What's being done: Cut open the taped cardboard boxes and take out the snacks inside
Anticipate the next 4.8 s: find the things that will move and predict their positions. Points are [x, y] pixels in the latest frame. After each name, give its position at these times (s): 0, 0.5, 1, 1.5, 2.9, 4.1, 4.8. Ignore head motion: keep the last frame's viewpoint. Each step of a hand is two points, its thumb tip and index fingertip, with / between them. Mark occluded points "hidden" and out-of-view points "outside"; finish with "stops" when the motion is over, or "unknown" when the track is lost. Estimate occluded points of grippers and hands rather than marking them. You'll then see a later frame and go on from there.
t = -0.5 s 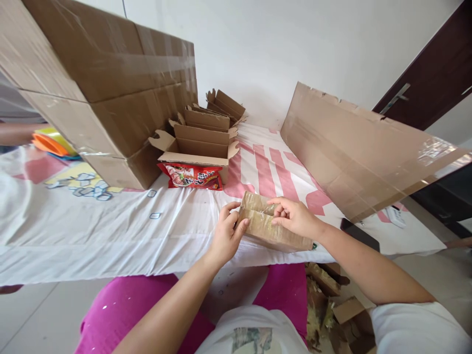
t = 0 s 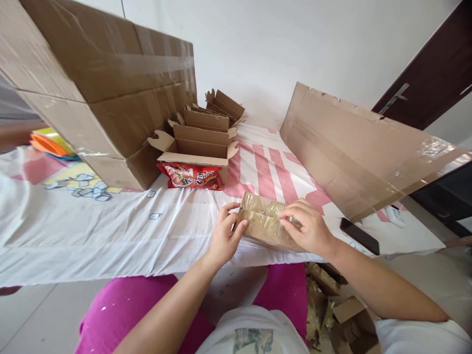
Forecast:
left hand: [244, 219]/[240, 229] [245, 222]/[239, 232] [244, 223]/[240, 232] [244, 231]/[244, 232] [254, 236]/[255, 222] stops
right hand: [283, 218]/[281, 218] [274, 224]/[274, 227] [278, 210]/[276, 220] [276, 233]/[280, 235] [279, 201]/[275, 204] [286, 208]/[291, 212] [274, 209]/[272, 215]

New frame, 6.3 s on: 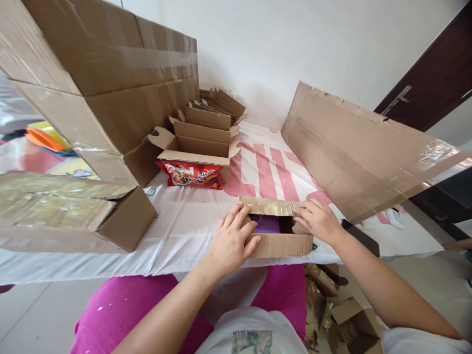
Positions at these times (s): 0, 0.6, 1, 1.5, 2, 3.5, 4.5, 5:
left hand: [256, 235]/[256, 226] [257, 235]/[256, 226] [257, 235]/[255, 225] [257, 235]/[255, 226] [256, 235]/[255, 226] [257, 235]/[257, 218] [257, 235]/[257, 214] [257, 239]/[256, 238]
right hand: [296, 216]/[293, 213] [299, 212]/[299, 204] [314, 204]/[313, 204] [303, 203]/[306, 199] [298, 203]/[300, 207] [305, 203]/[304, 199] [294, 218]/[297, 199] [289, 192]/[294, 187]

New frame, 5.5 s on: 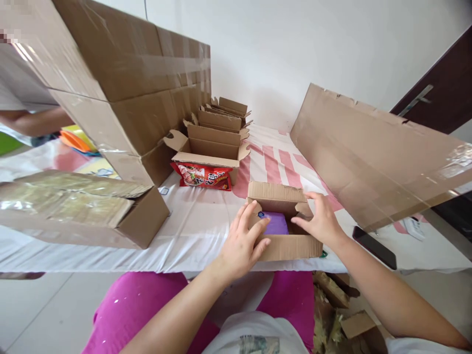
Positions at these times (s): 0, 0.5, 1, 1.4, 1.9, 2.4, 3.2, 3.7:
small taped cardboard box: [284, 226] [283, 230] [284, 226] [280, 227] [282, 227] [281, 230] [277, 231] [207, 202]
purple soft pack: [275, 224] [275, 224] [275, 224] [275, 224] [270, 224] [267, 224] [260, 221] [224, 181]
left hand: [265, 237]/[268, 222] [259, 239]/[268, 239] [261, 233]/[245, 202] [261, 232]/[243, 202] [249, 221]/[246, 228] [246, 222]/[243, 229] [236, 222]/[235, 229] [164, 198]/[157, 202]
right hand: [295, 215]/[305, 193] [316, 206]/[322, 205] [282, 218]/[286, 220] [269, 212]/[270, 219] [291, 222]/[294, 226] [281, 237]/[275, 218] [263, 234]/[271, 220] [239, 193]/[257, 194]

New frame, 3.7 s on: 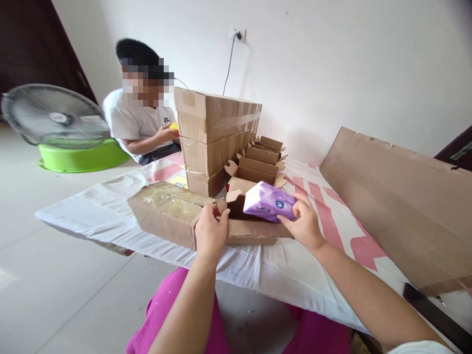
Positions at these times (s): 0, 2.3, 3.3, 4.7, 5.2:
small taped cardboard box: [251, 218] [259, 177] stops
purple soft pack: [270, 203] [272, 255] [246, 234] hidden hidden
right hand: [281, 214]/[298, 218] [282, 272]/[281, 242] [279, 234]/[278, 240] [266, 158]/[268, 147] [271, 154]/[273, 153]

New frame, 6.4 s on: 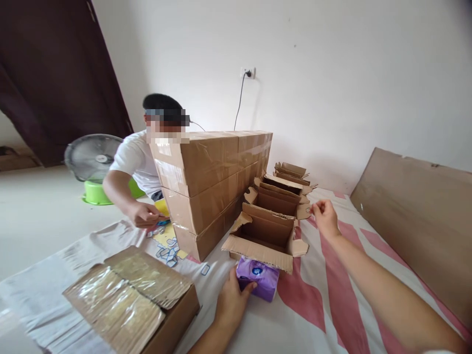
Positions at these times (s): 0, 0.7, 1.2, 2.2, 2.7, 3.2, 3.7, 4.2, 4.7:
purple soft pack: [257, 278] [256, 261] [252, 252] stops
cardboard box with yellowish tape: [133, 303] [133, 303] [133, 303] [133, 303] [133, 303] [194, 325] outside outside outside
left hand: [249, 282]/[241, 269] [249, 265]/[240, 260] [250, 263]/[242, 256] [259, 339]/[258, 332] [141, 343]/[149, 310] [157, 332]/[160, 295] outside unknown
right hand: [314, 203]/[317, 206] outside outside unknown

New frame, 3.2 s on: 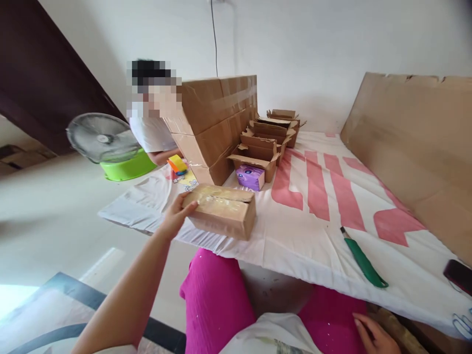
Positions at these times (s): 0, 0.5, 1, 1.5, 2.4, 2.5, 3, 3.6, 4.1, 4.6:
cardboard box with yellowish tape: [220, 209] [302, 229] [301, 231] [301, 232] [301, 229] [301, 230] [301, 231] [301, 230] [302, 236] [310, 226]
green utility knife: [363, 260] [357, 255] [340, 213] [294, 215] [339, 222] [327, 224] [348, 230] [364, 253] [365, 266] [366, 282]
left hand: [199, 201]/[195, 194] [276, 229]/[273, 213] unknown
right hand: [354, 323]/[348, 316] [353, 259]/[355, 247] [347, 221]/[338, 206] [304, 218]/[296, 210] [353, 228]/[339, 219] [343, 228]/[331, 220] [365, 233]/[352, 225] [364, 253]/[361, 246] [339, 253]/[329, 235] [317, 231]/[317, 224]

